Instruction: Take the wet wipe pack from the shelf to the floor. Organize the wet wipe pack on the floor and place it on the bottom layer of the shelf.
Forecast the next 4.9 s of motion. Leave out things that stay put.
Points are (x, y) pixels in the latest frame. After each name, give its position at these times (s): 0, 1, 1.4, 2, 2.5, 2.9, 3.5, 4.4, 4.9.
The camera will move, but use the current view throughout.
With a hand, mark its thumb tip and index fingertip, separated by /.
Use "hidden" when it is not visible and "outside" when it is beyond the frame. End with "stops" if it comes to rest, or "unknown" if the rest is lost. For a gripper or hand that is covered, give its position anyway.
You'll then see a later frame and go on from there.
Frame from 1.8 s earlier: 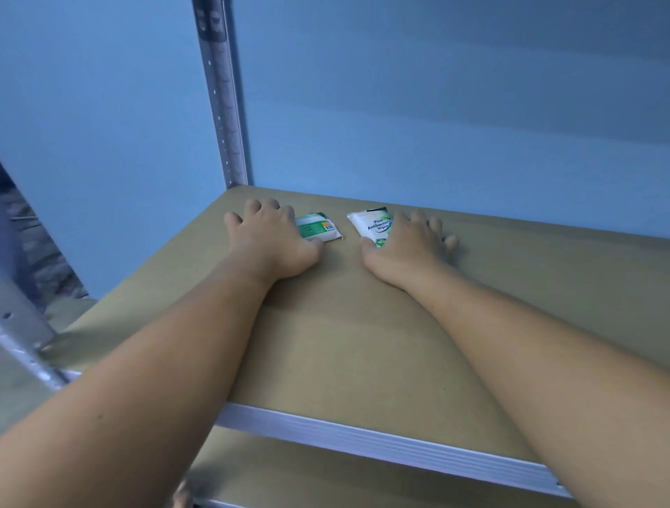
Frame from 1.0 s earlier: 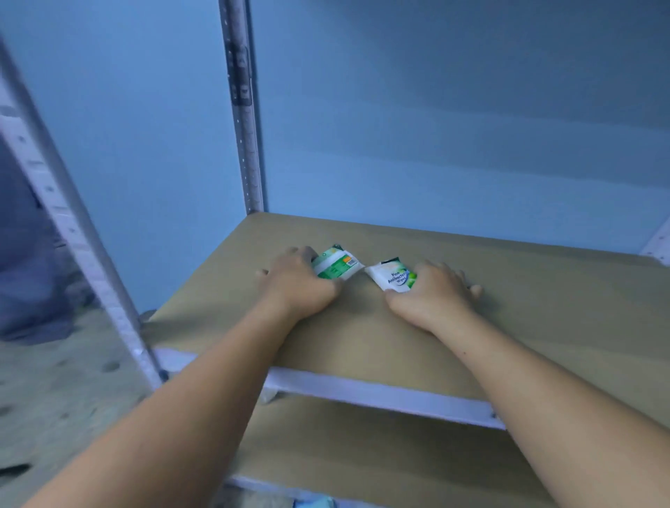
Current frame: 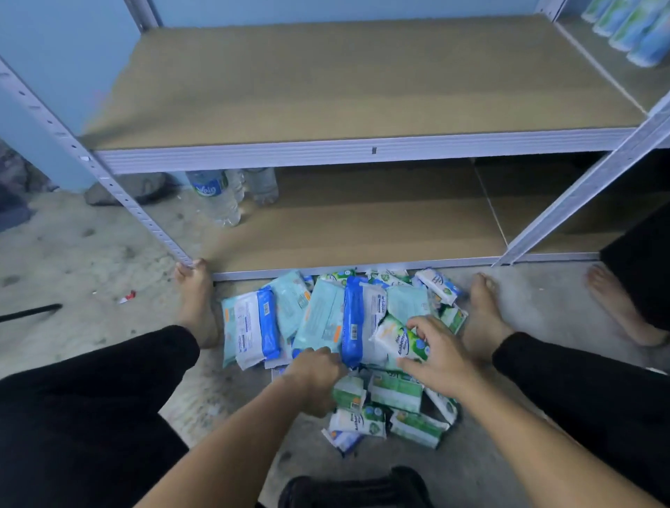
small green and white wipe pack: (401, 339) (400, 393) stops
large teal wipe pack: (320, 316) (320, 316) (325, 315) (326, 312) (323, 294) (331, 316) (315, 314) (309, 271) (272, 244)
large teal wipe pack: (408, 307) (408, 307) (406, 305) (405, 302) (399, 297) (398, 310) (393, 324) (377, 258) (332, 237)
left hand: (335, 397)/(341, 372) (318, 346)/(320, 339) (333, 328)/(312, 309) (343, 341)/(311, 307) (313, 301)/(335, 303) (323, 338)/(340, 321) (297, 322)/(297, 313) (308, 290)/(298, 254) (280, 263)/(281, 237)
right hand: (399, 362)/(404, 331) (403, 349)/(408, 332) (392, 323)/(431, 310) (387, 328)/(431, 305) (416, 292)/(390, 297) (417, 306)/(396, 313) (398, 324)/(407, 324) (373, 291)/(397, 254) (339, 262)/(330, 238)

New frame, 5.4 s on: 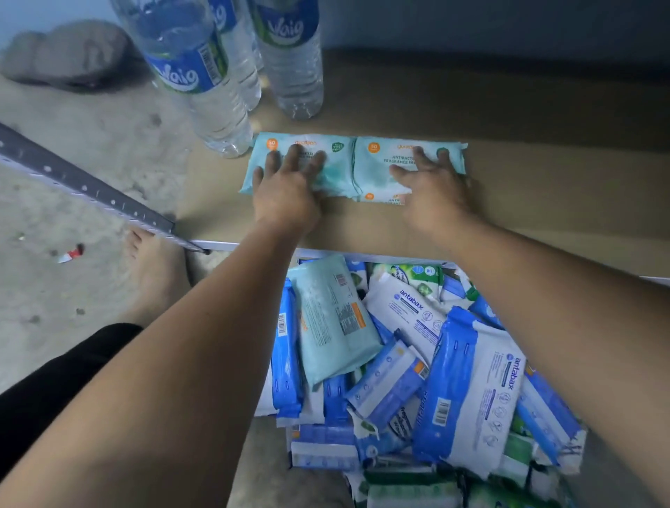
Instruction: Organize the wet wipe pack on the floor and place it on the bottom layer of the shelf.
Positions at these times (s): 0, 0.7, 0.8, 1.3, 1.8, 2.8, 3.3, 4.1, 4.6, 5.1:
large teal wipe pack: (300, 164) (296, 150) stops
large teal wipe pack: (408, 170) (406, 156) stops
blue Antabax wipe pack: (281, 356) (281, 356) (281, 356) (281, 356) (257, 348) outside (415, 434) (395, 429) (437, 395) (545, 257)
blue Antabax wipe pack: (470, 393) (470, 393) (470, 393) (470, 393) (473, 374) outside (529, 429) (511, 438) (572, 429) outside
left hand: (317, 191)/(319, 150) (306, 257)/(294, 208) (309, 298)/(293, 253) (297, 434)/(283, 397) (301, 370)/(245, 359) outside (423, 488)/(418, 442) (359, 442)/(420, 364) (413, 428)/(416, 334) (540, 289)/(524, 220)
right hand: (412, 195)/(392, 165) (435, 263)/(453, 216) (461, 307)/(483, 265) (456, 437)/(522, 393) (428, 394)/(524, 376) outside/(526, 489) (533, 460)/(542, 433) (563, 479)/(494, 381) (591, 489)/(567, 394) outside

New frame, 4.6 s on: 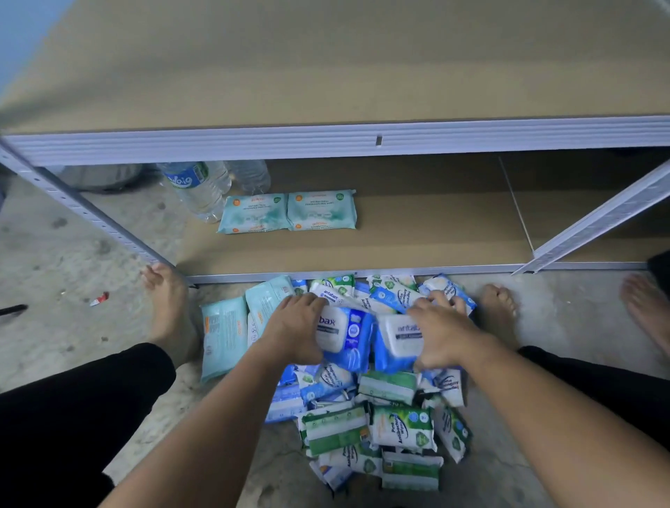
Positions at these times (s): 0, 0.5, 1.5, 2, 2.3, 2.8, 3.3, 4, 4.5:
blue Antabax wipe pack: (335, 335) (399, 253) (403, 208) stops
blue Antabax wipe pack: (408, 340) (481, 256) (472, 212) stops
left hand: (320, 354)/(323, 304) (393, 272)/(384, 236) (413, 222)/(413, 202) (414, 221)/(415, 202) (414, 224)/(414, 205) (334, 293)/(327, 277) (280, 389)/(277, 357) (293, 356)/(250, 350) (293, 364)/(256, 362)
right hand: (418, 368)/(409, 325) (488, 278)/(493, 255) (467, 226)/(460, 208) (467, 223)/(460, 204) (466, 229)/(461, 207) (417, 293)/(418, 244) (373, 371)/(368, 329) (337, 346)/(358, 297) (337, 344)/(361, 298)

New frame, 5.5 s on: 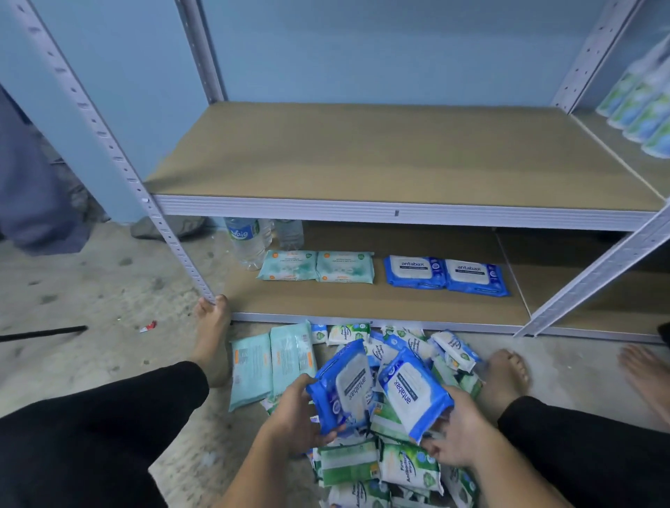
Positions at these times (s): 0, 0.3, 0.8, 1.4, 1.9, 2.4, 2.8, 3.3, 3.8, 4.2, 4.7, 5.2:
blue Antabax wipe pack: (343, 390) (345, 408) (340, 395) (332, 398) (333, 399) (351, 399) (403, 347) (429, 270) (422, 263) (420, 264) stops
blue Antabax wipe pack: (414, 392) (400, 407) (393, 405) (393, 409) (401, 411) (429, 398) (474, 350) (495, 288) (480, 283) (476, 281) (483, 277) (486, 275)
left hand: (320, 386)/(333, 401) (321, 428)/(328, 423) (333, 409)/(333, 411) (311, 423)/(326, 365) (320, 425)/(323, 367) (354, 425)/(333, 378) (403, 371)/(385, 325) (433, 287)/(422, 257) (416, 276)/(419, 250) (415, 277)/(420, 251) (386, 293)/(383, 268) (261, 396)/(263, 384)
right hand: (440, 392)/(421, 413) (426, 424)/(430, 429) (415, 430)/(416, 420) (421, 422)/(371, 391) (408, 419)/(393, 370) (422, 414)/(428, 362) (475, 368)/(476, 322) (486, 294)/(495, 267) (468, 287)/(477, 262) (469, 282)/(463, 254) (454, 296)/(455, 264) (386, 397)/(380, 361)

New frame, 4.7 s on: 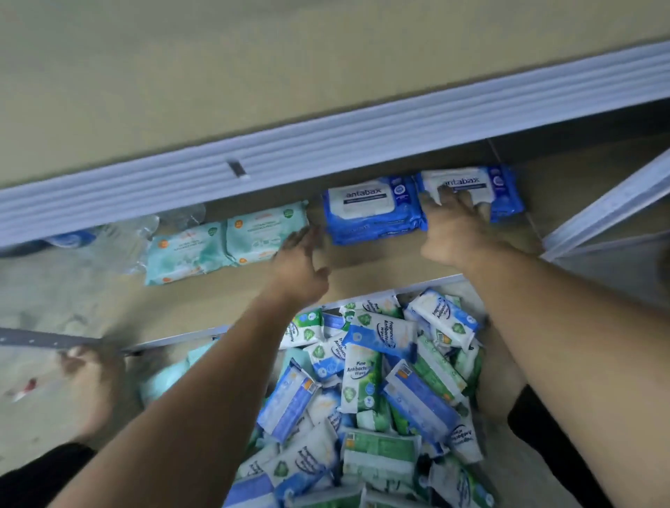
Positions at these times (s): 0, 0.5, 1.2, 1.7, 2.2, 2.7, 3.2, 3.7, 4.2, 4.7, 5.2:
large teal wipe pack: (162, 383) (162, 383) (175, 407) (180, 399) (176, 399) (187, 423) (262, 435) (242, 398) (248, 386) (231, 427) (184, 403)
large teal wipe pack: (218, 392) (218, 392) (213, 391) (221, 376) (235, 371) (232, 410) (379, 427) (360, 422) (348, 406) (342, 412) (300, 370)
left hand: (326, 269)/(315, 228) (156, 505)/(170, 463) (161, 452)/(142, 422) (194, 427)/(146, 406) (188, 431)/(146, 402) (135, 442)/(185, 428) (211, 454)/(258, 478) (238, 466)/(208, 453) (264, 406)/(212, 398) (219, 488)/(197, 425) (166, 440)/(149, 375)
right hand: (430, 249)/(424, 194) (347, 456)/(332, 390) (224, 424)/(226, 395) (200, 434)/(233, 363) (258, 443)/(253, 403) (232, 394)/(254, 422) (427, 454)/(423, 444) (366, 478)/(379, 389) (346, 443)/(356, 361) (341, 460)/(347, 379) (296, 426)/(304, 339)

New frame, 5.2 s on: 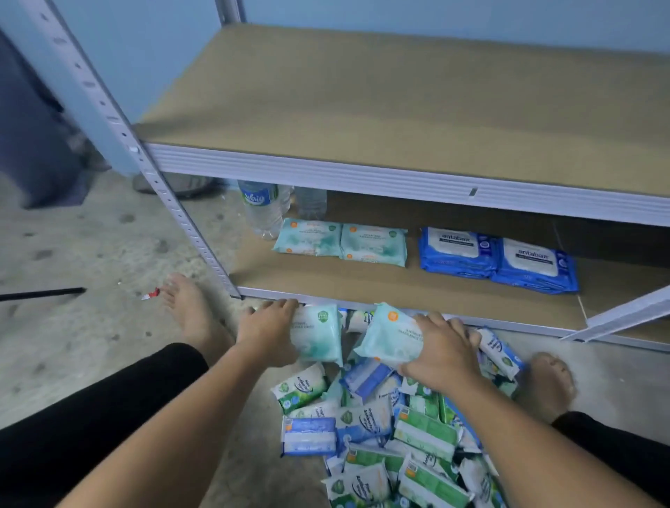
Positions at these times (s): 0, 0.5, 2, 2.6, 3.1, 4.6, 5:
large teal wipe pack: (307, 334) (318, 230) (309, 231) stops
large teal wipe pack: (401, 337) (384, 263) (377, 237) stops
small blue wipe pack: (367, 376) (367, 376) (367, 376) (367, 376) (367, 376) (396, 406) (404, 412)
left hand: (301, 349)/(295, 304) (313, 248)/(310, 219) (310, 310)/(304, 279) (317, 498)/(307, 489) (331, 423)/(327, 415) (348, 345)/(344, 335) (358, 375)/(338, 354)
right hand: (399, 369)/(411, 317) (380, 286)/(393, 253) (399, 326)/(400, 289) (441, 485)/(481, 464) (435, 456)/(450, 417) (428, 396)/(402, 375) (456, 451)/(442, 434)

